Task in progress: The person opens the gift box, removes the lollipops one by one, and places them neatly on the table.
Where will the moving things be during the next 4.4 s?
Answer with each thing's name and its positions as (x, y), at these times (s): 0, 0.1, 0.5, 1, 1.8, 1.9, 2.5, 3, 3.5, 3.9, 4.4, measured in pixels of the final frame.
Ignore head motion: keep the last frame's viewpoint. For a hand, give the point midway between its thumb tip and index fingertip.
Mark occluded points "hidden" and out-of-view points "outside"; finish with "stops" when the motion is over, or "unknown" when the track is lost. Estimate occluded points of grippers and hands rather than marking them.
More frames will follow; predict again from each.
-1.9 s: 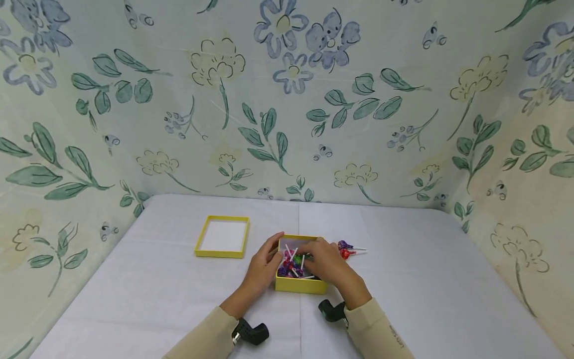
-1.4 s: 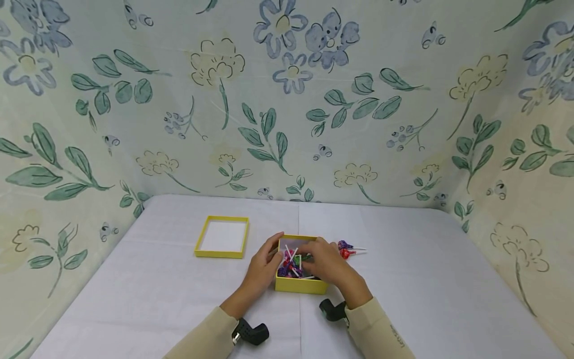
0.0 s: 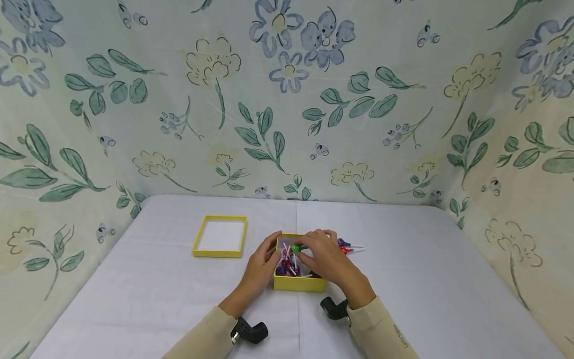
green lollipop: (297, 249) (297, 249) (302, 243) (317, 236) (332, 235) (334, 235) (341, 244) (345, 248) (346, 253) (345, 259) (344, 261)
right hand: (299, 251) (299, 250) (305, 245) (320, 240) (335, 237) (336, 238) (344, 247) (349, 252) (350, 258) (349, 263) (349, 265)

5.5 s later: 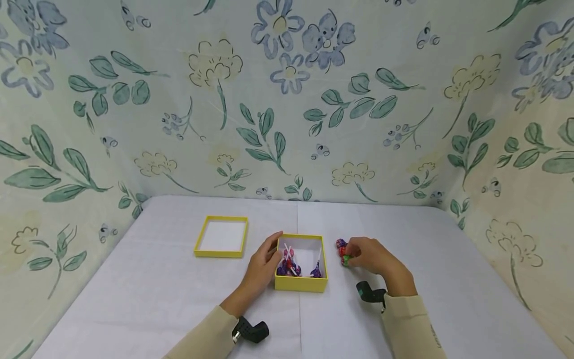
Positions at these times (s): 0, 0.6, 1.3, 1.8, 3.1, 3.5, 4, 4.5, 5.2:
right hand: (352, 262) (350, 258) (340, 253) (329, 250) (290, 258) (288, 261) stops

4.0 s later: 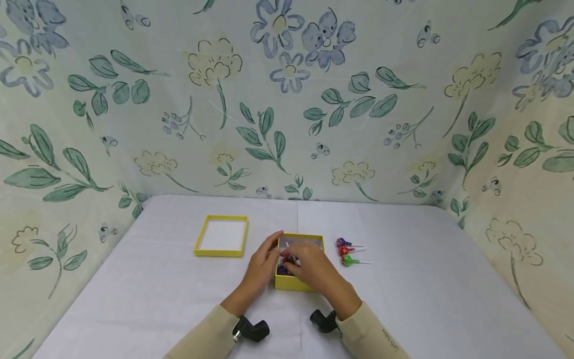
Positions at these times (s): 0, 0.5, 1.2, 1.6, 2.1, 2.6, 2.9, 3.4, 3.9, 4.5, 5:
pink lollipop: hidden hidden hidden hidden (289, 255) (293, 242) (297, 238) (306, 231) (309, 231) (324, 229) (331, 236)
right hand: (287, 262) (285, 262) (286, 263) (287, 259) (289, 251) (299, 238) (309, 233) (325, 228) (332, 234) (349, 233) (358, 240)

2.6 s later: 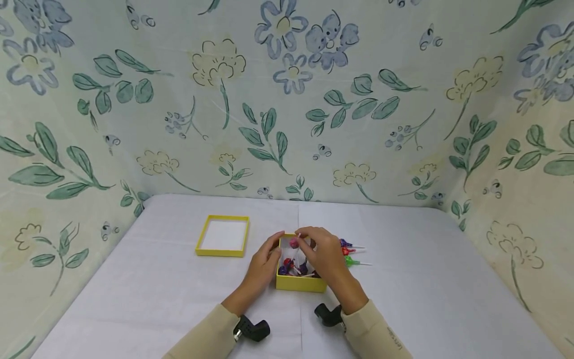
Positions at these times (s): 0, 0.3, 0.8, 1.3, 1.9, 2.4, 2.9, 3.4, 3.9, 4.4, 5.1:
pink lollipop: (294, 242) (298, 238) (308, 231) (311, 232) (325, 230) (333, 236) (345, 249) (347, 252) (349, 261) (350, 268) (348, 271)
right hand: (300, 238) (311, 233) (327, 229) (334, 234) (351, 234) (360, 241) (371, 252) (373, 256) (378, 266) (377, 271) (376, 274)

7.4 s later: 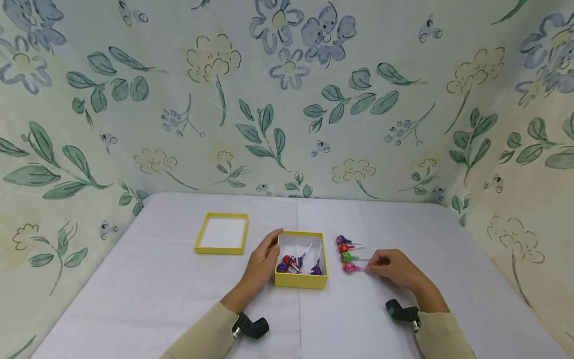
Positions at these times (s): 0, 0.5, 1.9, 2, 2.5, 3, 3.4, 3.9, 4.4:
right hand: (372, 270) (373, 268) (367, 252) (366, 252) (343, 247) (323, 238) (311, 235) (305, 240) (302, 243)

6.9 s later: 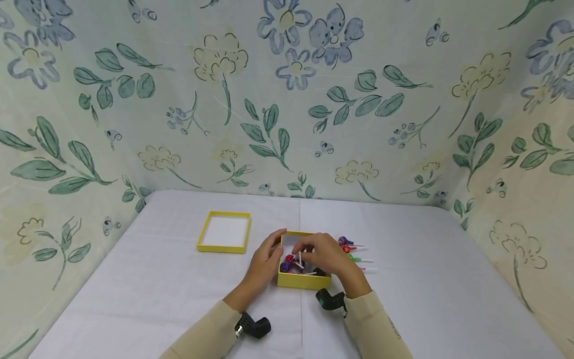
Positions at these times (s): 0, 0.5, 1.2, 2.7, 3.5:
purple lollipop: (285, 266) (286, 260) (292, 247) (316, 240) (334, 252)
right hand: (301, 256) (302, 251) (311, 243) (336, 233) (356, 247)

